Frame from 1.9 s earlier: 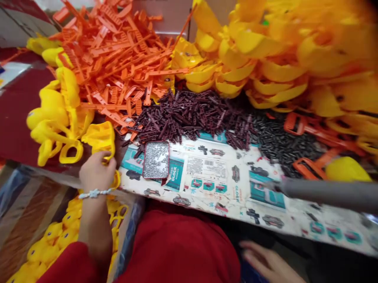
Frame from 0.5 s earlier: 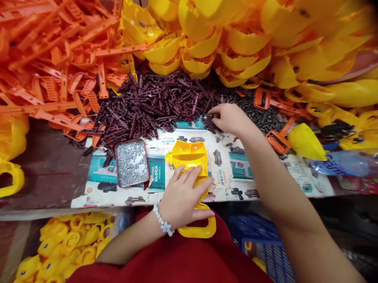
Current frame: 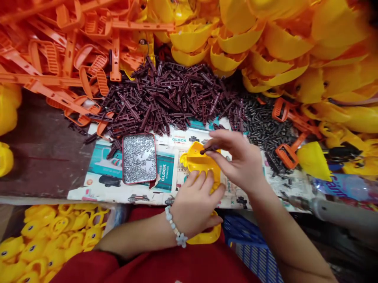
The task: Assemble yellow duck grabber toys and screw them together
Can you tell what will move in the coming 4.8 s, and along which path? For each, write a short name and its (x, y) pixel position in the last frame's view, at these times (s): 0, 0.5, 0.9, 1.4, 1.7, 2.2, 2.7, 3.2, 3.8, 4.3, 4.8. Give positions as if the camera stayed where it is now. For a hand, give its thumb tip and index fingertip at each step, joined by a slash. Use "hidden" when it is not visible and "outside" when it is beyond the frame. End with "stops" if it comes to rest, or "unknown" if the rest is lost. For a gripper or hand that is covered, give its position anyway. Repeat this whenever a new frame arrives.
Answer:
maroon plastic pin: (209, 149) (201, 150) (200, 151) (200, 151) (200, 151) (200, 151) (200, 151) (200, 151) (200, 151) hidden hidden
maroon plastic pin: hidden hidden hidden (227, 146) (218, 152) (213, 151) (203, 154) (217, 155) stops
orange trigger lever: hidden hidden hidden hidden hidden hidden hidden hidden (207, 223) (226, 214) (225, 202)
left hand: (220, 220)/(222, 186) (221, 219)/(222, 184) (222, 222)/(222, 185) (221, 221)/(222, 185) (221, 220)/(223, 185) (222, 220)/(223, 184) (228, 228)/(223, 189) (23, 58)/(10, 46) (148, 206)/(163, 193) (202, 175)/(219, 155) (199, 165)/(216, 147)
right hand: (214, 150)/(210, 142) (207, 149)/(202, 152) (185, 118)/(182, 120) (232, 143)/(231, 144) (222, 152)/(220, 153) (219, 152)/(218, 153) (205, 152)/(200, 154) (243, 147)/(237, 135) (241, 235)/(231, 221) (229, 222)/(224, 206) (227, 207)/(222, 192)

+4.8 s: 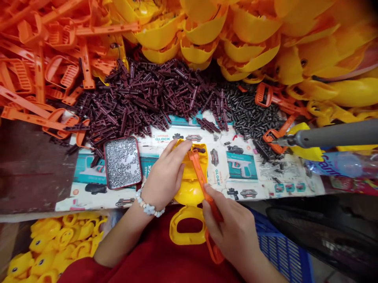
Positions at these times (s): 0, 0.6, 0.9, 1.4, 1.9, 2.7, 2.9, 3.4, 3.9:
yellow duck shell half: (190, 185) (198, 186) (202, 184) (197, 194) (200, 194) (201, 196) (201, 196) (205, 201) (207, 204)
maroon plastic pin: (200, 150) (197, 147) (197, 147) (189, 156) (194, 156) (195, 155) (196, 155) (200, 160) (198, 162)
orange trigger lever: (207, 197) (200, 194) (207, 191) (202, 207) (202, 208) (201, 208) (201, 210) (206, 214) (201, 213)
small dark metal spring: hidden hidden hidden (234, 130) (221, 150) (204, 185) (195, 182) (200, 186) hidden
left hand: (180, 163)/(193, 143) (195, 161)/(194, 146) (198, 158)/(196, 146) (189, 165)/(189, 155) (191, 166)/(190, 156) (192, 166)/(190, 157) (192, 166)/(191, 158) (194, 168)/(192, 161) (194, 171)/(190, 165)
right hand: (209, 201)/(204, 187) (203, 200)/(198, 189) (213, 198)/(211, 197) (238, 131)/(235, 128) (227, 152)/(221, 151) (207, 181)/(208, 183) (199, 180)/(196, 183) (203, 185)/(203, 190) unknown

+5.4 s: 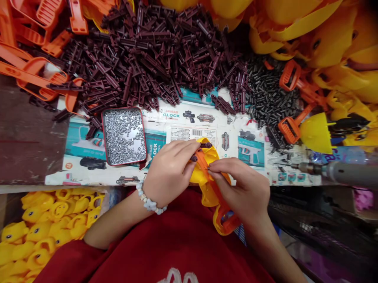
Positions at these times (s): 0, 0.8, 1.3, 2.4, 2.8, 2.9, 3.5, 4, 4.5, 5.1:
yellow duck shell half: (209, 182) (211, 180) (209, 174) (200, 160) (195, 157) (189, 164) (203, 142) (210, 145) (211, 147) (211, 123)
maroon plastic pin: (194, 158) (199, 164) (201, 163) (242, 132) (234, 127) hidden hidden hidden hidden hidden
maroon plastic pin: (206, 145) (210, 151) (211, 150) (248, 148) (245, 140) hidden hidden hidden hidden hidden
orange trigger lever: (216, 191) (217, 181) (217, 177) (190, 166) (186, 163) (181, 165) (202, 152) (204, 173) (206, 173) (192, 156)
small dark metal spring: (208, 167) (205, 159) (205, 154) hidden hidden hidden hidden hidden hidden hidden
yellow duck shell half: hidden hidden hidden hidden hidden (183, 76) (226, 165) (230, 169) (230, 170) (227, 136)
left hand: (193, 158)/(201, 145) (196, 162)/(198, 153) (199, 162)/(201, 154) (166, 172)/(162, 154) (165, 164)/(156, 152) (165, 163)/(156, 152) (144, 171)/(165, 154) (171, 192)/(195, 180) (174, 194)/(197, 181) (172, 169)/(173, 157)
right hand: (215, 169)/(212, 173) (208, 160)/(207, 162) (209, 157)/(207, 157) unknown

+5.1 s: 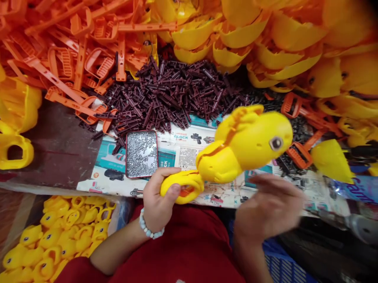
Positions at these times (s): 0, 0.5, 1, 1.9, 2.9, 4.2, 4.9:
yellow duck shell half: (214, 148) (203, 148) (212, 157) (218, 176) (214, 181) (214, 158) (180, 161)
orange trigger lever: (198, 175) hidden hidden (247, 189) (243, 191) (288, 85) (198, 59)
yellow duck shell half: (227, 160) (194, 156) (218, 189) (219, 190) (215, 194) (203, 142) (158, 158)
left hand: (180, 185)/(181, 174) (192, 187)/(190, 182) unknown
right hand: (262, 191)/(265, 176) (208, 184)/(208, 175) (252, 168)/(241, 179) (193, 202)/(202, 170) (190, 204)/(195, 176) unknown

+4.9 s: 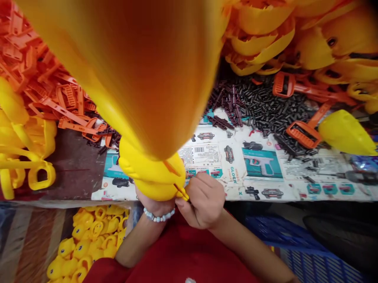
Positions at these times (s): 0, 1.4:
yellow duck shell half: (168, 161) (220, 153)
yellow duck shell half: (148, 161) (219, 165)
left hand: (137, 170)/(159, 153) (208, 202)/(186, 160)
right hand: (180, 199)/(189, 203) (248, 141)/(222, 144)

